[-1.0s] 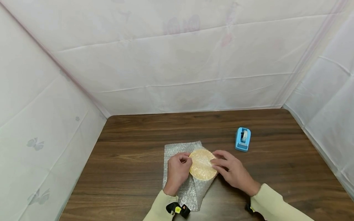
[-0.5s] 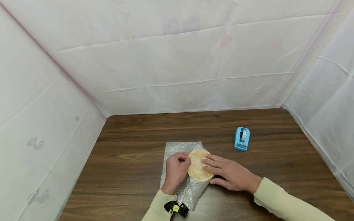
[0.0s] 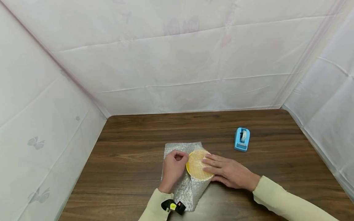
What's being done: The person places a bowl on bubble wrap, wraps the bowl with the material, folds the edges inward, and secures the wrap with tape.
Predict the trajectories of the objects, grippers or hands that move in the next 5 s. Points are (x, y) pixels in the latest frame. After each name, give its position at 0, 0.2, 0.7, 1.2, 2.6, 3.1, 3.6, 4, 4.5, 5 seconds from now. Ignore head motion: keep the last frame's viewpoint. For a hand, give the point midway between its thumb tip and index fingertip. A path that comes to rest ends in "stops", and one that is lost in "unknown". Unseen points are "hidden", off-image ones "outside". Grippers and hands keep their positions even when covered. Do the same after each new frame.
bubble wrap sheet: (186, 177) (184, 177) (183, 177) (182, 176) (190, 178) (193, 177) stops
left hand: (182, 156) (169, 149) (167, 150) (165, 145) (189, 151) (197, 157) stops

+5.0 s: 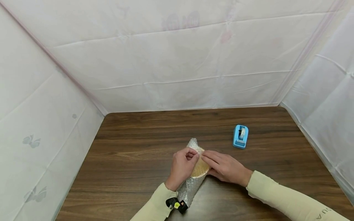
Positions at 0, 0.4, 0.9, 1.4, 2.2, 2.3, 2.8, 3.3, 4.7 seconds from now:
yellow bowl: (197, 163) (198, 163) (198, 162) (197, 162) (197, 162) (197, 163) (197, 163) (196, 162) (200, 156)
left hand: (194, 156) (196, 158) (198, 161) (196, 159) (194, 157) (194, 158) (192, 156) (173, 161) (175, 201)
right hand: (200, 166) (200, 165) (199, 166) (199, 167) (198, 155) (197, 155) (197, 157) (199, 156) (204, 149)

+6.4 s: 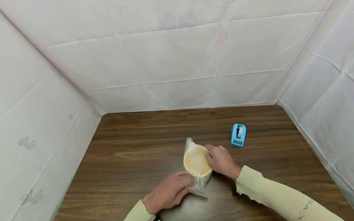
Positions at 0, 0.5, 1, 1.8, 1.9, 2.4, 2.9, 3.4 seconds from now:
bubble wrap sheet: (197, 168) (198, 162) (197, 160) stops
left hand: (187, 189) (192, 162) (189, 153) (189, 153) (190, 154) (191, 164) (194, 174) (194, 174)

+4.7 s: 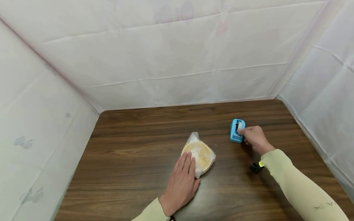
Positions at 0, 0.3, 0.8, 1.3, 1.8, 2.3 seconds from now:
piece of clear tape: hidden (240, 130) (239, 134) (237, 135) (236, 139) (229, 146)
right hand: (235, 135) (236, 131) (236, 135) (234, 135) (232, 139) (225, 143)

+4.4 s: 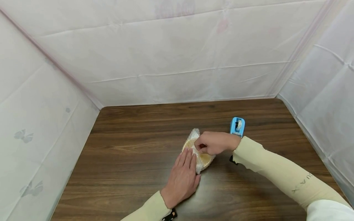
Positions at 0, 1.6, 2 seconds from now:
piece of clear tape: (195, 147) (196, 138) (197, 145)
right hand: (197, 152) (193, 139) (195, 146)

